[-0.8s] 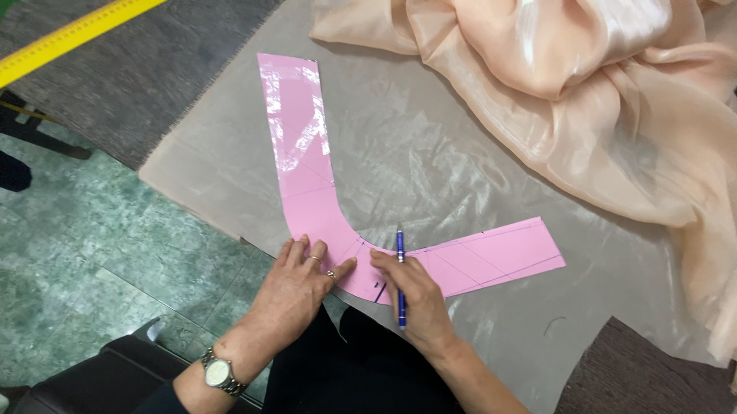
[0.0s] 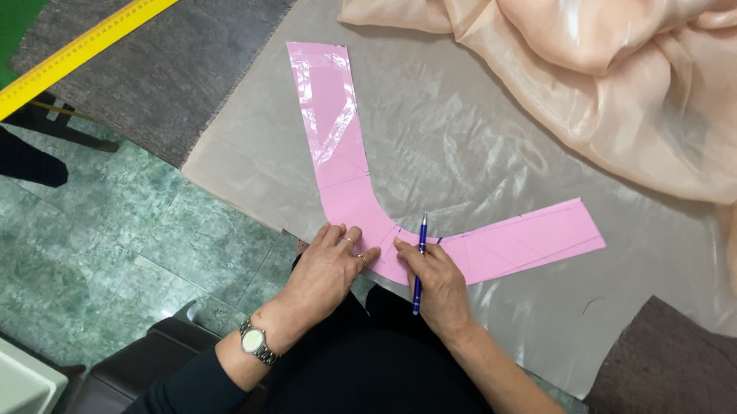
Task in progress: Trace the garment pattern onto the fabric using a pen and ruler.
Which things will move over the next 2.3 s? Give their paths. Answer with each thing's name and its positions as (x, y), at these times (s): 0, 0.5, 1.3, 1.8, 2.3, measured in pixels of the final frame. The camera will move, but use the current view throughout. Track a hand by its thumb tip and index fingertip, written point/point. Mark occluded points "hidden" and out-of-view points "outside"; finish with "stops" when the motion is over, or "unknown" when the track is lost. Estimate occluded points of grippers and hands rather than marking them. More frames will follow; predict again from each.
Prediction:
blue pen: (419, 265) (409, 266) (434, 255) (428, 248) (408, 266)
left hand: (353, 267)/(375, 254) (350, 261)/(371, 248) (347, 216)/(363, 202) (273, 76)/(271, 78) (173, 18)/outside
right hand: (404, 260)/(397, 255) (388, 254)/(394, 238) (395, 264)/(402, 248) (398, 242)/(398, 230) (384, 251)/(393, 237)

